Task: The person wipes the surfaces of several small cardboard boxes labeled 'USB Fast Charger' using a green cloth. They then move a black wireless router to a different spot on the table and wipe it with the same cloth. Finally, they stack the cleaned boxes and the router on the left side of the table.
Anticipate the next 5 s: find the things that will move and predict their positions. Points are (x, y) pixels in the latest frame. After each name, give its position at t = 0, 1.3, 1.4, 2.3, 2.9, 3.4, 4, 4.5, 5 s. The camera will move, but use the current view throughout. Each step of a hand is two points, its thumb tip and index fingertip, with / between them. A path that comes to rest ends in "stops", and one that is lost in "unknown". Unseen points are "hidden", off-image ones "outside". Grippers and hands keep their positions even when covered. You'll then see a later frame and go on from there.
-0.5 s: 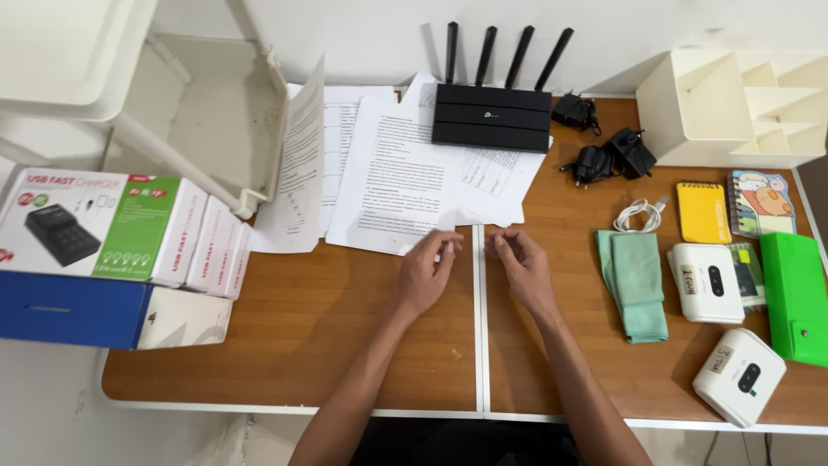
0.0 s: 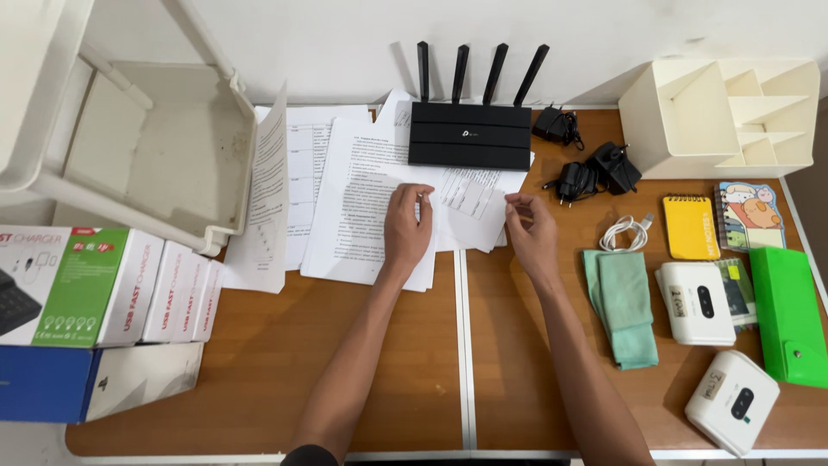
black wireless router: (470, 136) (474, 136) (475, 142) (512, 301) (557, 305) (569, 308) (569, 304) (571, 299) (572, 292)
green cloth: (621, 307) (621, 307) (621, 307) (621, 307) (621, 307) (621, 307) (621, 307) (621, 307) (651, 275)
left hand: (425, 197)/(430, 192) (425, 161)/(410, 142) (423, 166)/(410, 147) (456, 323)/(439, 296) (502, 332)/(483, 304) (520, 343)/(499, 314) (520, 338)/(499, 312) (523, 332)/(500, 305) (532, 330)/(511, 285)
right hand: (509, 206)/(508, 201) (521, 165)/(539, 141) (523, 171)/(543, 148) (565, 330)/(579, 301) (612, 335)/(627, 306) (628, 335)/(640, 305) (629, 329)/(640, 301) (628, 329)/(634, 300) (651, 333)/(657, 298)

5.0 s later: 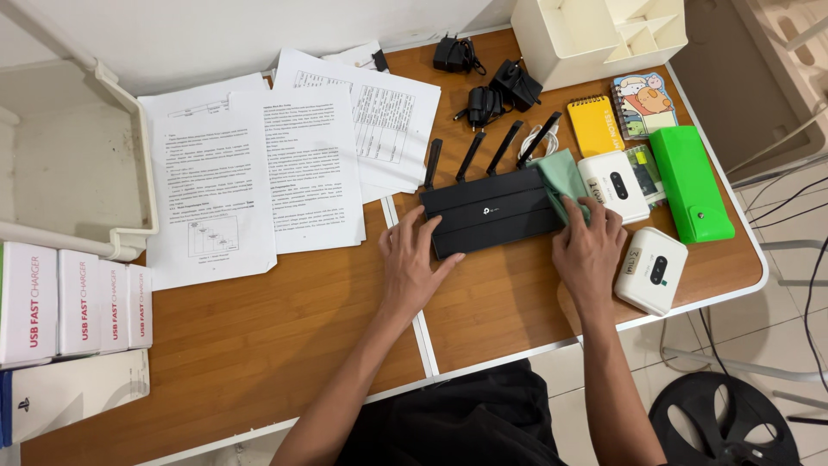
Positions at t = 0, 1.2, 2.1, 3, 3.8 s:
black wireless router: (490, 211) (495, 200) (506, 181) stops
green cloth: (565, 183) (559, 187) (458, 218) (421, 247) (429, 261)
left hand: (463, 256)/(436, 218) (473, 246)/(466, 217) (404, 211)/(409, 193) (404, 261)/(391, 222) (405, 268)/(408, 239)
right hand: (568, 232)/(567, 199) (574, 214)/(587, 199) (493, 240)/(485, 219) (416, 254)/(404, 237) (446, 274)/(429, 254)

